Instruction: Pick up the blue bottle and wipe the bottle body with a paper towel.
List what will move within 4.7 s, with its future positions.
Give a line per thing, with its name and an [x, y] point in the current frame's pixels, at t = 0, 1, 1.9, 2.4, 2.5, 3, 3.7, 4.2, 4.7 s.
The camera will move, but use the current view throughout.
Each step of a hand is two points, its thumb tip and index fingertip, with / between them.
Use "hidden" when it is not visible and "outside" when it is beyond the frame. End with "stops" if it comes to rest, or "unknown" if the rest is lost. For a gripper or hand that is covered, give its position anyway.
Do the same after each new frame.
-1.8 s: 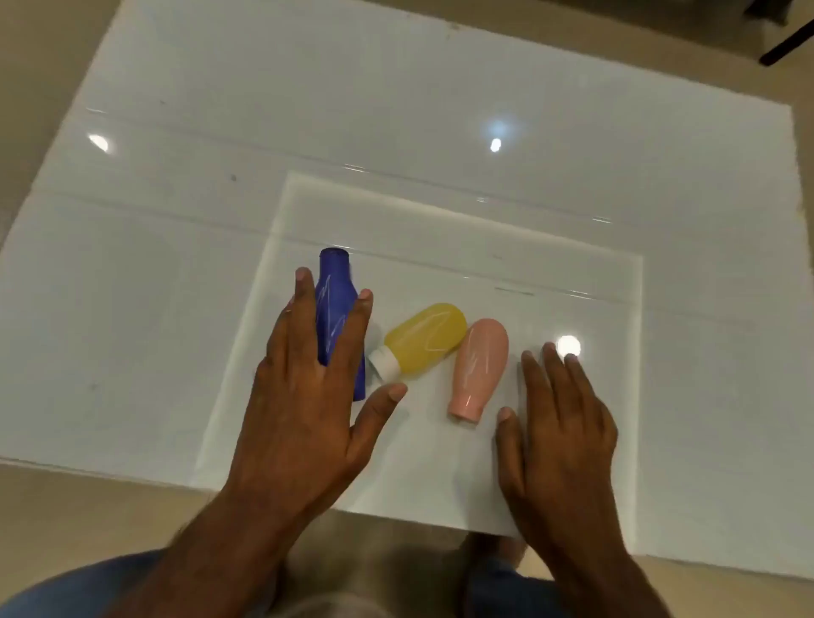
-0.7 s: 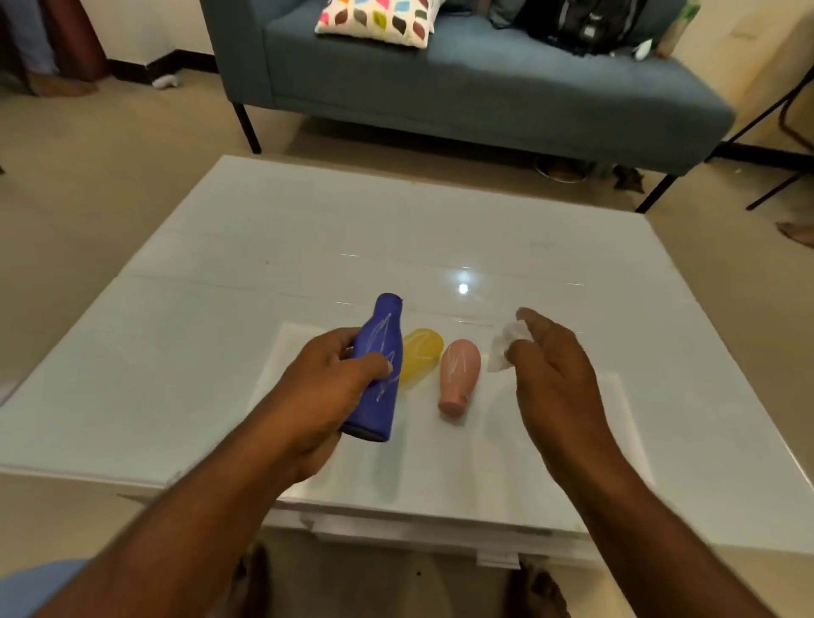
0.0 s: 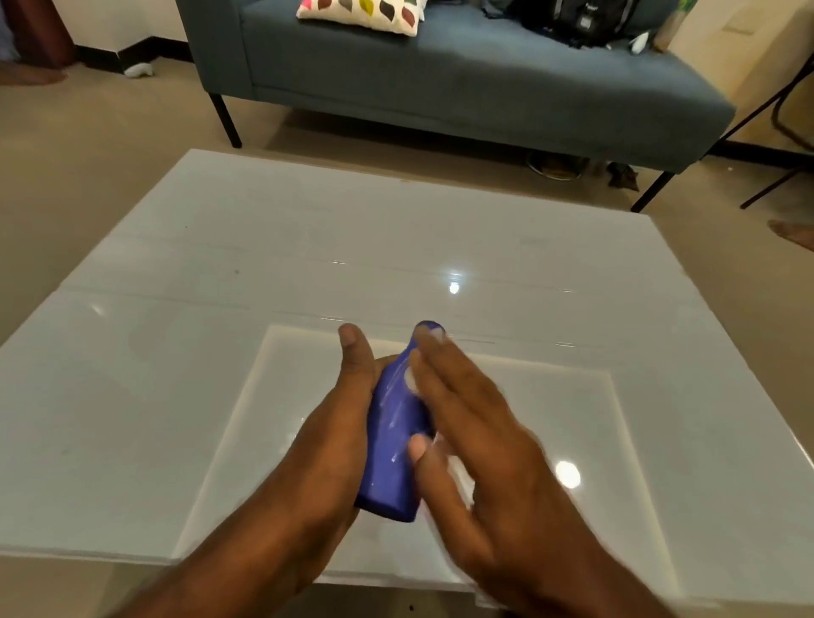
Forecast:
blue bottle: [398, 427] [389, 438] [401, 440] [395, 440] [394, 421] [402, 443] [400, 418] stops
white paper towel: [415, 377] [395, 406] [415, 414] [392, 401] [385, 461] [432, 385] [448, 389] [450, 407] [412, 497]
left hand: [362, 341]/[446, 383] [347, 344]/[427, 367] [359, 353]/[437, 382] [345, 351]/[430, 367] [337, 347]/[423, 369] [352, 359]/[437, 385] [354, 346]/[418, 364] [408, 385]/[418, 395] [385, 373]/[425, 412]
right hand: [410, 437]/[408, 358] [419, 440]/[397, 396] [432, 415]/[431, 421] [413, 455]/[396, 416] [409, 471]/[395, 467] [436, 419]/[426, 391] [463, 398]/[447, 389] [449, 411]/[452, 384] [399, 487]/[389, 479]

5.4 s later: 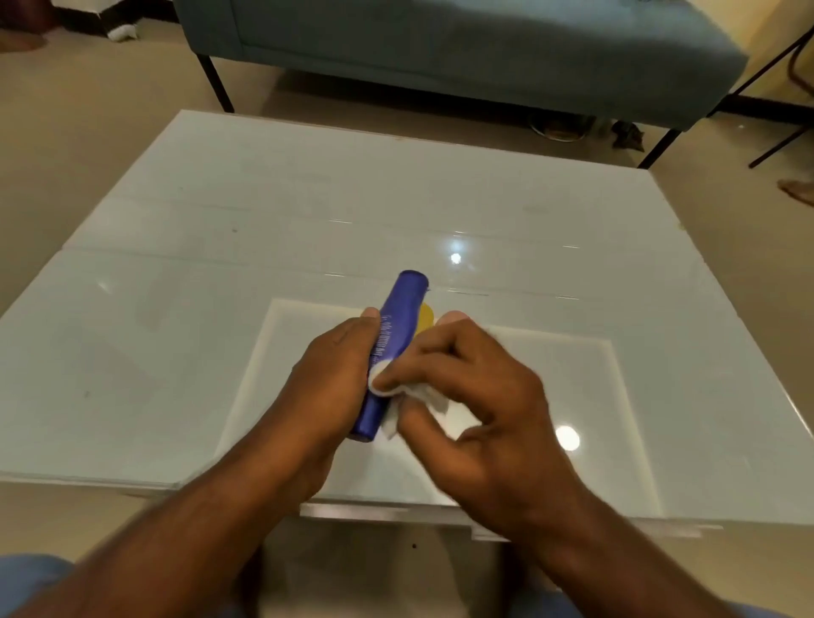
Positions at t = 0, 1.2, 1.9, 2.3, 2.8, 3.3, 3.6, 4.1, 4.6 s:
blue bottle: [392, 349] [398, 332] [406, 368] [407, 369] [411, 329] [416, 343] [405, 353] [404, 387] [418, 381]
white paper towel: [397, 386] [386, 379] [447, 326] [453, 317] [426, 356] [393, 398] [401, 387] [423, 353] [458, 325]
left hand: [380, 315]/[398, 340] [352, 285]/[428, 308] [364, 302]/[428, 340] [361, 297]/[430, 337] [342, 292]/[428, 325] [349, 301]/[438, 325] [356, 298]/[445, 333] [354, 306]/[437, 338] [363, 305]/[439, 328]
right hand: [404, 392]/[389, 370] [404, 381]/[395, 344] [458, 326]/[464, 287] [450, 328]/[452, 301] [377, 436]/[354, 356] [396, 404]/[385, 374] [411, 398]/[396, 384] [426, 381]/[416, 339] [479, 337]/[472, 315]

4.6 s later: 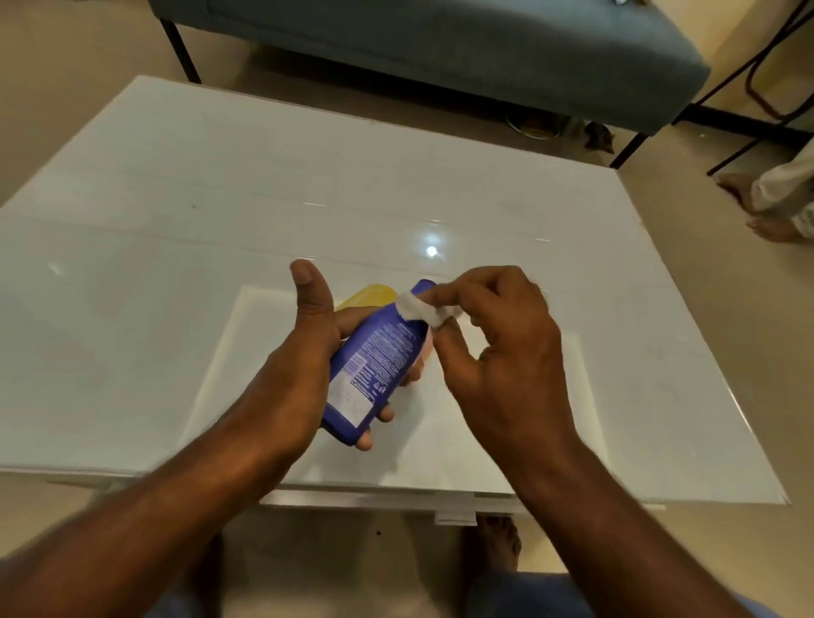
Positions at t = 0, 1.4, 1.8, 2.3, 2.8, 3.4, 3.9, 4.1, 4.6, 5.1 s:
blue bottle: [378, 363] [369, 346] [381, 352] [391, 353] [372, 363] [379, 351] [376, 364] [391, 335] [397, 363] [374, 362]
white paper towel: [422, 310] [394, 308] [427, 301] [464, 290] [384, 323] [422, 300] [400, 302] [461, 285] [447, 295] [391, 310]
left hand: [321, 283]/[403, 312] [314, 263]/[406, 307] [311, 275]/[403, 315] [319, 291]/[395, 323] [322, 281]/[408, 329] [363, 312]/[418, 368] [386, 296]/[414, 348] [415, 302]/[427, 321] [418, 309]/[435, 348] [363, 295]/[406, 333]
right hand: [443, 322]/[436, 299] [394, 349]/[385, 309] [426, 333]/[406, 291] [467, 326]/[450, 279] [398, 370]/[370, 326] [443, 339]/[421, 296] [416, 355]/[385, 290] [476, 304]/[460, 258] [464, 318]/[445, 279] [412, 338]/[399, 314]

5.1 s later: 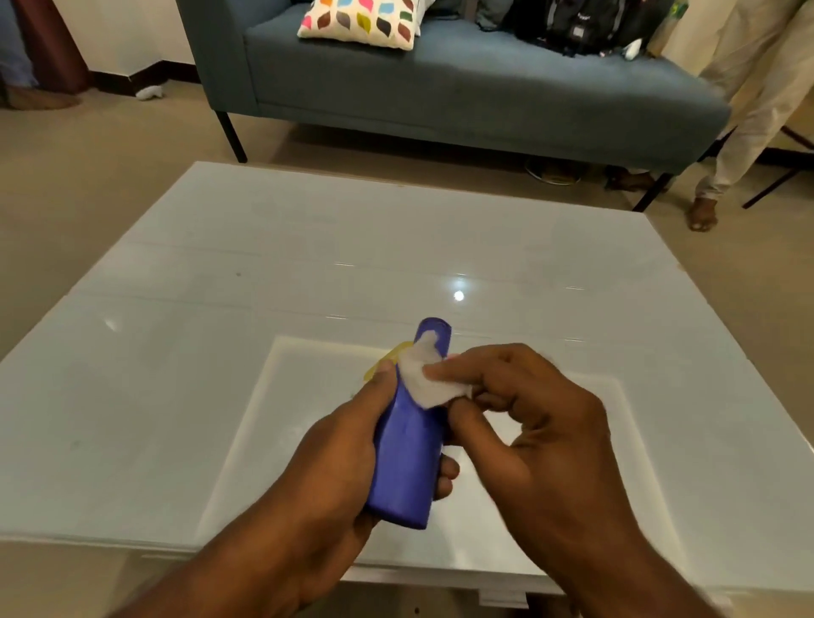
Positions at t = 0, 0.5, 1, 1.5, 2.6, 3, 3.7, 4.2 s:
blue bottle: [411, 431] [383, 387] [381, 403] [370, 407] [395, 442] [397, 434] [395, 427] [394, 426]
white paper towel: [426, 376] [361, 461] [369, 485] [352, 512] [407, 424] [423, 421] [414, 441] [431, 400]
left hand: [398, 362]/[442, 397] [371, 356]/[417, 380] [373, 367]/[414, 381] [363, 361]/[414, 391] [394, 377]/[425, 392] [384, 373]/[418, 395] [365, 355]/[412, 412] [380, 355]/[410, 386]
right hand: [449, 403]/[435, 380] [385, 484]/[367, 450] [390, 498]/[391, 478] [384, 514]/[369, 510] [429, 427]/[428, 400] [439, 423]/[436, 408] [443, 432]/[425, 428] [448, 407]/[445, 383]

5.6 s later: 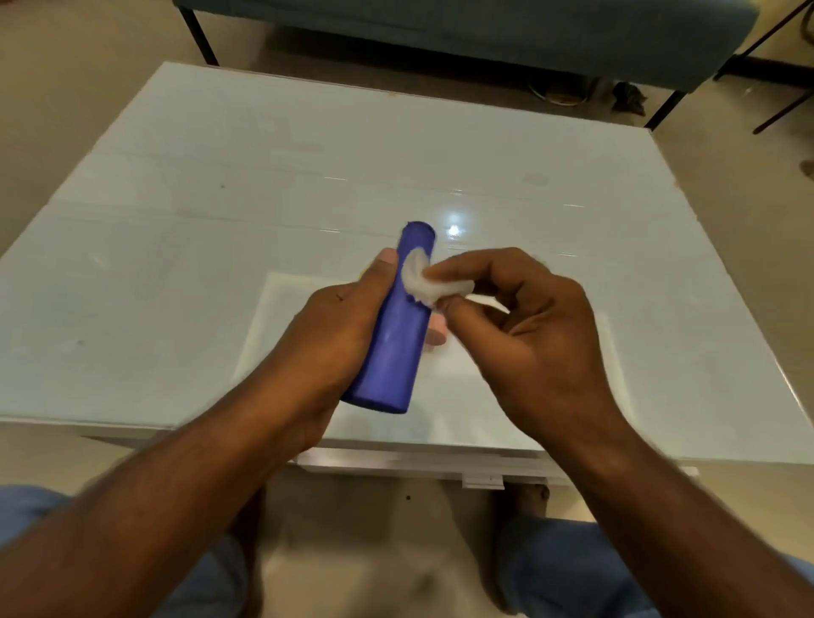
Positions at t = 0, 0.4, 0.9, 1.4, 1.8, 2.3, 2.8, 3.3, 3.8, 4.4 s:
white paper towel: [429, 282] [434, 273] [431, 276] [432, 275] [467, 258] [464, 257] [457, 258] [462, 256] [437, 280] [447, 295]
left hand: [384, 251]/[407, 294] [393, 259]/[417, 297] [385, 257]/[412, 295] [386, 261]/[410, 296] [385, 252]/[408, 285] [388, 258]/[415, 293] [385, 255]/[411, 292] [386, 256]/[410, 289] [386, 256]/[410, 298] [393, 249]/[422, 300]
right hand: [448, 301]/[442, 274] [461, 288]/[453, 263] [454, 290]/[441, 269] [453, 287]/[442, 267] [478, 268]/[471, 243] [474, 269]/[469, 244] [468, 270]/[463, 247] [469, 261]/[468, 238] [452, 289]/[444, 273] [463, 289]/[455, 284]

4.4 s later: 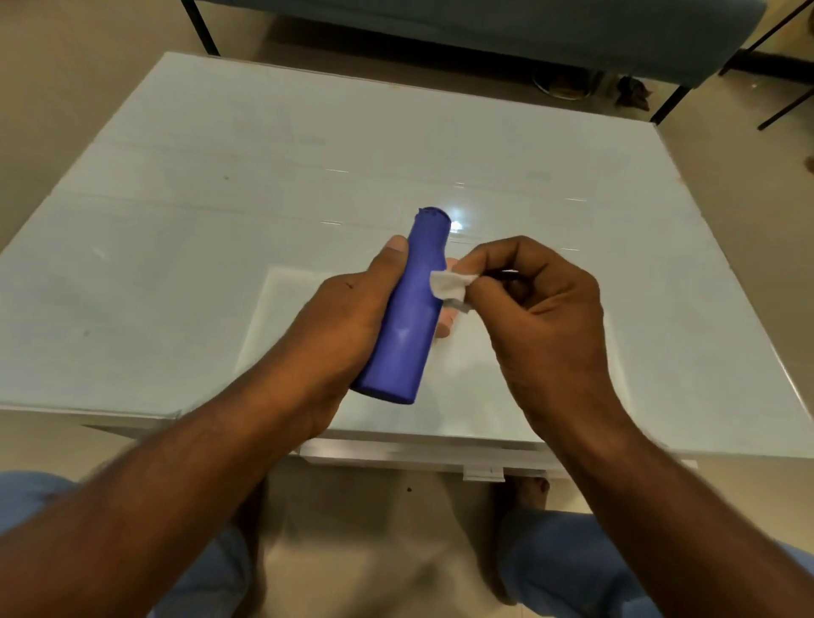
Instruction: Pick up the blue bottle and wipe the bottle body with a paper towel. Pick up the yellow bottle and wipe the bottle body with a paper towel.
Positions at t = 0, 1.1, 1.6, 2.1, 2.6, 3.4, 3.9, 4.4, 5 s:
blue bottle: [407, 312] [399, 321] [397, 321] [398, 317] [365, 280] [339, 292] [338, 283] [334, 253] [334, 253]
white paper towel: [452, 287] [438, 290] [435, 290] [438, 282] [428, 288] [533, 230] [535, 240] [528, 246] [514, 250]
yellow bottle with white cap: [397, 275] [397, 275] [397, 275] [397, 275] [397, 275] [397, 275] [397, 275] [401, 289] [403, 340]
left hand: [399, 240]/[426, 292] [385, 249]/[406, 290] [384, 247]/[404, 290] [381, 244]/[402, 284] [344, 213]/[375, 262] [338, 295]/[321, 250] [339, 351]/[345, 258] [397, 350]/[409, 283] [392, 353]/[416, 320]
right hand: [467, 281]/[460, 276] [432, 297]/[443, 293] [432, 292]/[437, 287] [436, 288]/[443, 281] [435, 290]/[438, 283] [550, 223]/[542, 219] [555, 220]/[546, 228] [549, 221]/[534, 238] [534, 229]/[517, 235]

